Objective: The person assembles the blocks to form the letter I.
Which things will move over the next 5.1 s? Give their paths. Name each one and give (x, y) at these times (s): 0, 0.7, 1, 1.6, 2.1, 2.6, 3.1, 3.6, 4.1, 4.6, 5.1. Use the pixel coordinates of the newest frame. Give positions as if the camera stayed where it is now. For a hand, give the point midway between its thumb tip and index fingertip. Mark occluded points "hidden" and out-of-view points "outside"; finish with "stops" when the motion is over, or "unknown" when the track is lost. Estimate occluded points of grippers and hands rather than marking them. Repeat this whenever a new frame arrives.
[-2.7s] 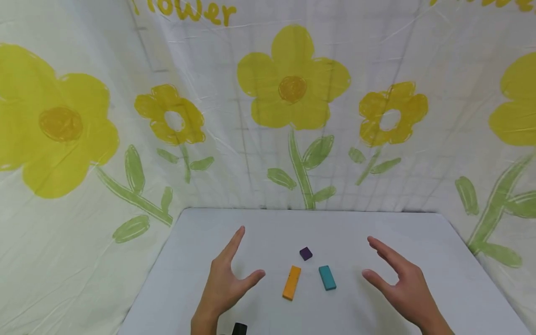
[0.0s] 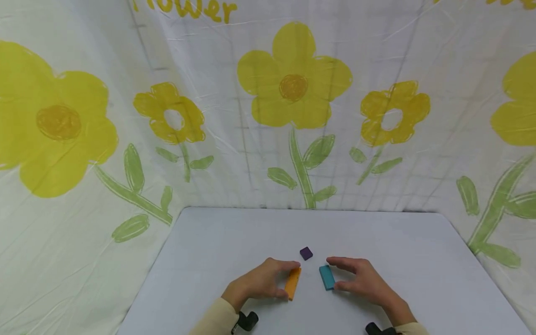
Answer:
orange rectangular block: (292, 283) (293, 283) (293, 283) (289, 274) (292, 275) (293, 272) (297, 270) (301, 266) (304, 265) (308, 267) (309, 270)
teal rectangular block: (327, 277) (327, 277) (327, 277) (327, 273) (328, 276) (327, 281) (324, 288) (318, 296) (315, 305) (311, 316) (311, 320)
left hand: (292, 283) (293, 282) (293, 283) (288, 274) (292, 274) (292, 271) (297, 268) (300, 266) (303, 264) (308, 267) (309, 271)
right hand: (326, 273) (323, 274) (323, 275) (324, 271) (326, 273) (324, 278) (321, 284) (315, 292) (312, 300) (309, 311) (310, 316)

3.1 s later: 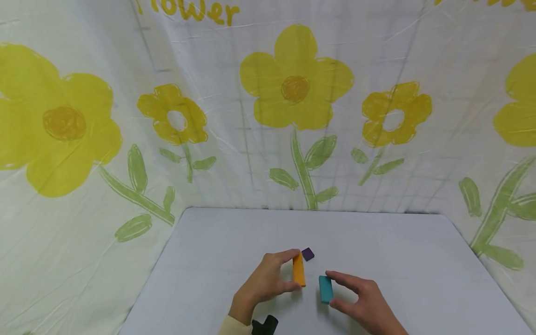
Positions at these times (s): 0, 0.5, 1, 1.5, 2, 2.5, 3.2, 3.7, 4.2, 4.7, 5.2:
orange rectangular block: (299, 270) (302, 267) (305, 265) (310, 267) (311, 270) (311, 274) stops
teal rectangular block: (326, 288) (320, 296) (317, 305) (312, 316) (313, 320) stops
left hand: (299, 268) (302, 266) (305, 264) (310, 267) (311, 271) (311, 275) (310, 277) (310, 279) (310, 278) (308, 274) (308, 274)
right hand: (322, 284) (317, 293) (314, 301) (310, 311) (311, 316) (310, 317) (307, 321) (308, 320) (307, 320) (312, 324) (310, 325)

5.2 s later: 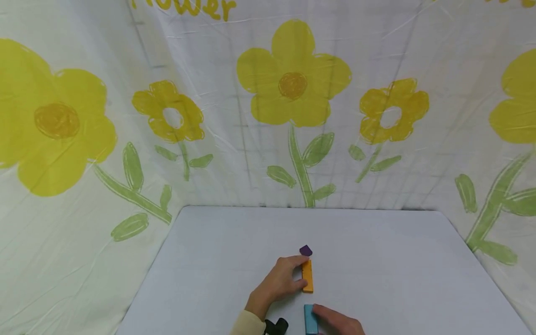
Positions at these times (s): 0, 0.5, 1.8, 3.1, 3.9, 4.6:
teal rectangular block: (311, 319) (310, 314) (309, 304) stops
left hand: (306, 272) (306, 272) (306, 272) (304, 273) (307, 287) (310, 290)
right hand: (308, 322) (305, 315) (305, 308) (310, 302) (324, 284) (327, 272)

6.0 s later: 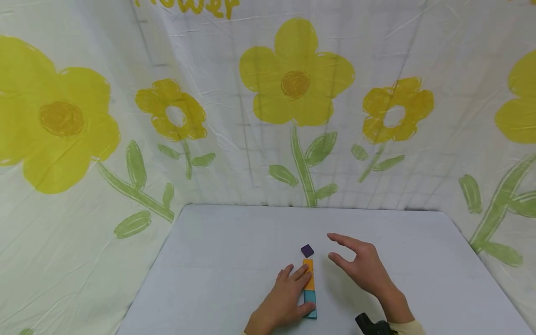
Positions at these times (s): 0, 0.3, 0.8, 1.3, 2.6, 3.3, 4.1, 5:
right hand: (325, 245) (322, 242) (317, 242) (312, 243) (305, 248) stops

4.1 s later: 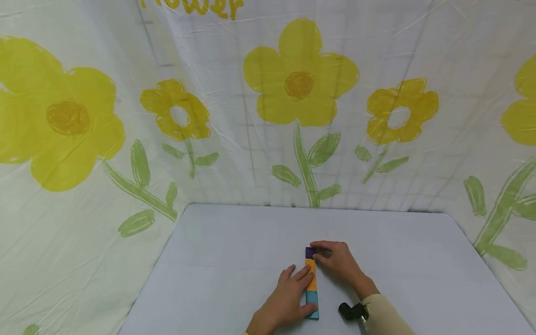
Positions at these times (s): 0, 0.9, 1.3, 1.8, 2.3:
right hand: (308, 251) (308, 251) (310, 250) (317, 249) (328, 246)

